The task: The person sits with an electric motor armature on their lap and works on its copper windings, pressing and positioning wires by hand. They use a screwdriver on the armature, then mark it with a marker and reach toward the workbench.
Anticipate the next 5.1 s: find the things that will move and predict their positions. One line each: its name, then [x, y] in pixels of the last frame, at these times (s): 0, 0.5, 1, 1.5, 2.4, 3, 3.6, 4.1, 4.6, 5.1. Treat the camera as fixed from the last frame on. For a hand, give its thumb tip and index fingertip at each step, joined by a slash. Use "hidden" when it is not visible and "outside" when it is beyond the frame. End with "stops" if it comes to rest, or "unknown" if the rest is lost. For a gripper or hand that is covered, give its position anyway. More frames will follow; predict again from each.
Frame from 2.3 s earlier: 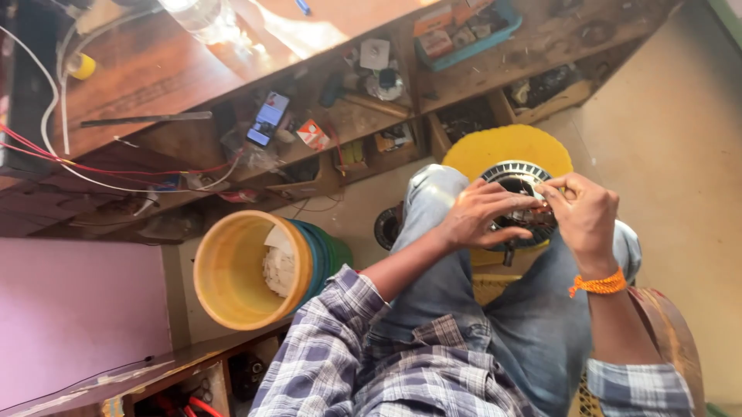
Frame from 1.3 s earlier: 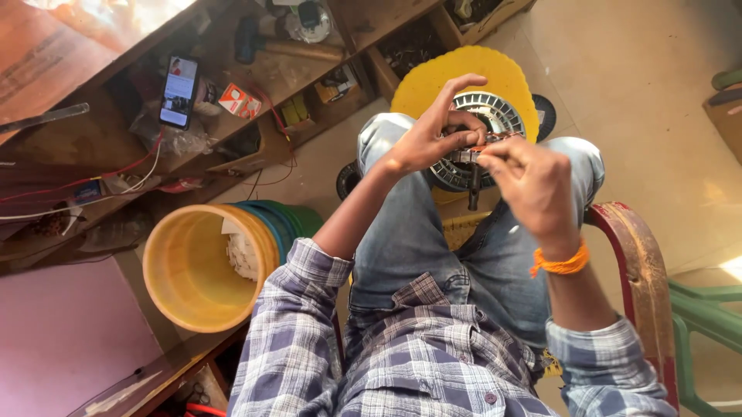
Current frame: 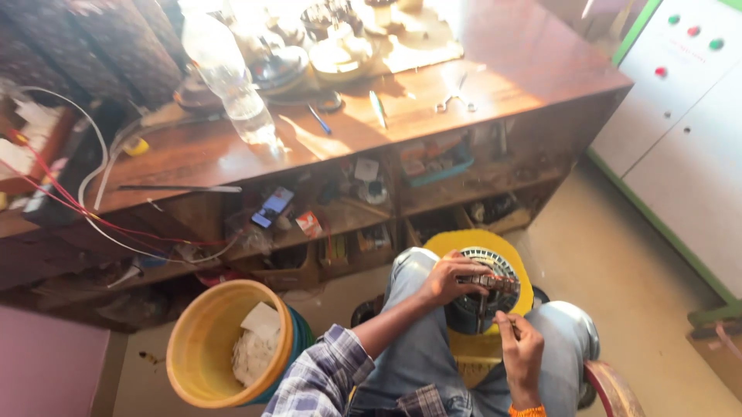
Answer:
motor armature with copper windings: [489, 284] [494, 281] [488, 271] [492, 275] [480, 272] stops
yellow plastic stool: [478, 257] [478, 257] [478, 257] [478, 257] [478, 257] [478, 257] [478, 257] [478, 257] [464, 253] [459, 254]
left hand: [492, 295]/[496, 268] [493, 287]/[502, 259] [485, 279]/[492, 255] [483, 287]/[489, 265] [410, 256]/[408, 251] [424, 262]/[422, 265] [401, 273]/[409, 281] [389, 276]/[400, 285] [394, 281]/[404, 289] [396, 278]/[405, 287]
right hand: [499, 310]/[495, 317] [510, 300]/[504, 307] [508, 285]/[509, 284] [500, 283]/[499, 279] [535, 292]/[526, 290] [526, 305]/[518, 302] [544, 305]/[537, 308] [505, 214]/[518, 217] [473, 244]/[489, 225] [469, 250]/[482, 223]

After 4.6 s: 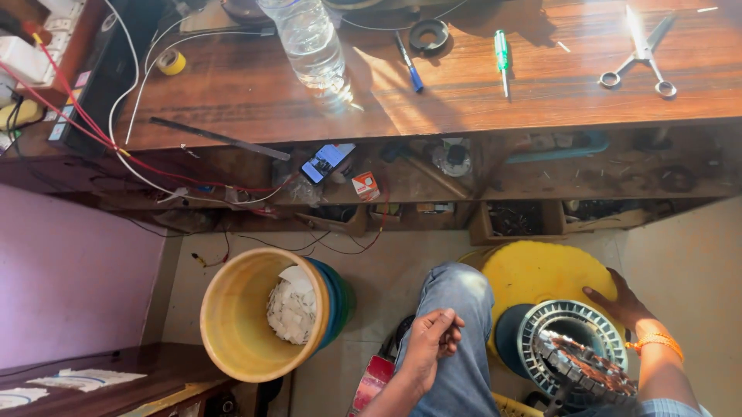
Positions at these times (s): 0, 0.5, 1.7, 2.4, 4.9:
motor armature with copper windings: [583, 365] [583, 365] [583, 365] [583, 365] [565, 351]
yellow plastic stool: [547, 284] [541, 285] [568, 298] stops
left hand: [449, 311]/[458, 326] [451, 309]/[460, 324] [495, 379]/[495, 373] [513, 389]/[514, 380] unknown
right hand: [567, 281]/[595, 252] [558, 284]/[587, 248] outside [567, 401]/[568, 389] [573, 379]/[559, 369]

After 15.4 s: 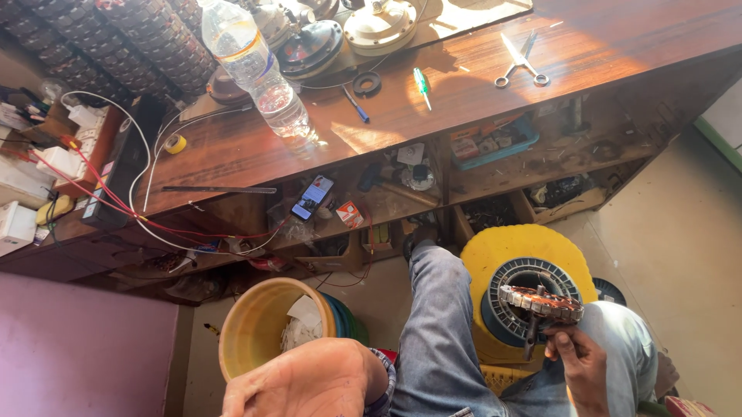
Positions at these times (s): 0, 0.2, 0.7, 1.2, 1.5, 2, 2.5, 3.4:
motor armature with copper windings: [540, 305] [540, 304] [540, 302] [540, 301] [543, 303] [558, 307] [559, 310] [551, 305]
left hand: outside outside [329, 412]/[314, 410] [330, 376]/[329, 384] [381, 415]/[380, 396] unknown
right hand: [558, 332]/[547, 331] [557, 332]/[545, 331] [556, 327]/[544, 328] [557, 326]/[543, 324] [559, 326]/[546, 325] [577, 332]/[564, 335] [578, 337]/[565, 339] [569, 324]/[555, 324]

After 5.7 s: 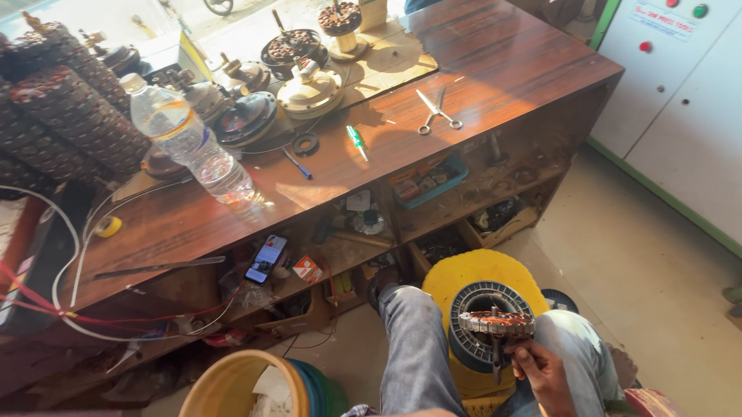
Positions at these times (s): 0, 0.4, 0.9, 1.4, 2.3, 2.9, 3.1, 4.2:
motor armature with copper windings: [496, 324] [494, 324] [499, 338] [511, 340] [515, 339] [503, 322] [499, 323] [503, 329]
right hand: [515, 343]/[504, 348] [512, 344]/[501, 350] [520, 372]/[512, 377] [526, 371]/[519, 376] [553, 379]/[556, 376] [519, 358]/[521, 362] [519, 352]/[521, 360] [533, 363]/[531, 369]

